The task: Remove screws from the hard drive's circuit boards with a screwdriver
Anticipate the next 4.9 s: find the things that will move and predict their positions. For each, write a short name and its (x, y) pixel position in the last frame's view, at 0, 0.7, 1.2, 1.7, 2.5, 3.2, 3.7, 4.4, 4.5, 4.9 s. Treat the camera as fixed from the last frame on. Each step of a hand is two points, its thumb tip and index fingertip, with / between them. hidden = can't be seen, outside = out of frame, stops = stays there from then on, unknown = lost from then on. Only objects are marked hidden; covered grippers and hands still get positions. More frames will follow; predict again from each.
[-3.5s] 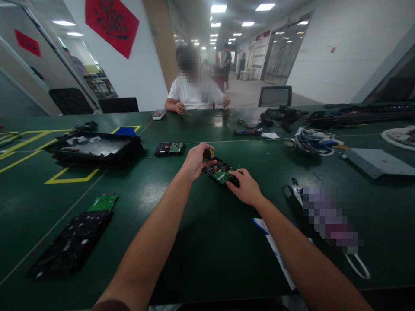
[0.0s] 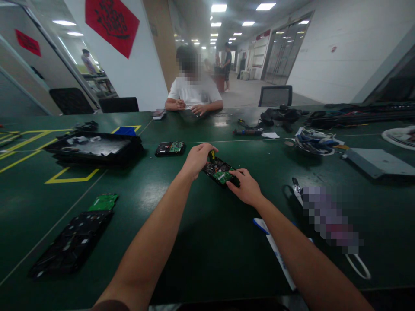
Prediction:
left hand: (213, 146)/(216, 151) (214, 146)/(217, 152) (214, 145)/(215, 148) (214, 145)/(218, 142) (214, 144)/(213, 146) (214, 146)/(216, 149) stops

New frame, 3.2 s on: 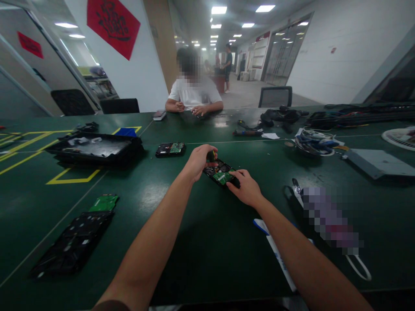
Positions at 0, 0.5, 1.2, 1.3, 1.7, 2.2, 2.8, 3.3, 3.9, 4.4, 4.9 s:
right hand: (229, 183)/(230, 172) (228, 183)/(230, 172) (228, 182)/(229, 172) (228, 182)/(230, 172) (228, 183)/(230, 172) (229, 181)/(230, 171) (230, 179)/(231, 168) (230, 180)/(231, 169) (227, 184)/(231, 172) (224, 187)/(231, 173) (222, 189)/(230, 175)

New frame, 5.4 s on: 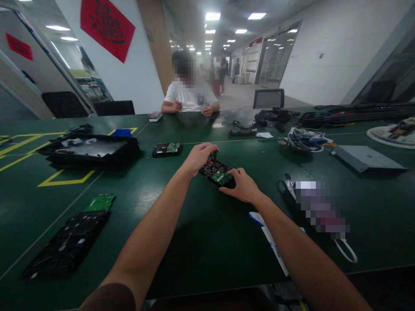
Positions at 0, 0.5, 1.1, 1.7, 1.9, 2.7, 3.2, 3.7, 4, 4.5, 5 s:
right hand: (221, 188)/(228, 172) (228, 178)/(228, 172) stops

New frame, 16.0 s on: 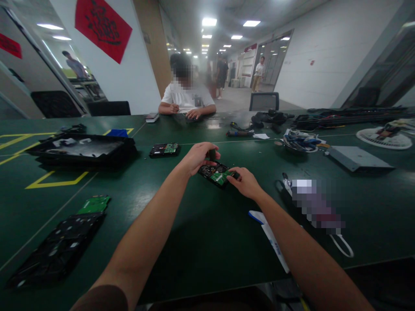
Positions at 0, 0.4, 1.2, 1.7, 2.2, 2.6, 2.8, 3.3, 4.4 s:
right hand: (229, 176)/(229, 170) (240, 173)/(238, 167) (238, 170)/(237, 171) (220, 179)/(219, 179) (223, 177)/(222, 177) (231, 172)/(229, 173) (232, 172)/(231, 171) (224, 177)/(224, 177) (218, 180)/(218, 181)

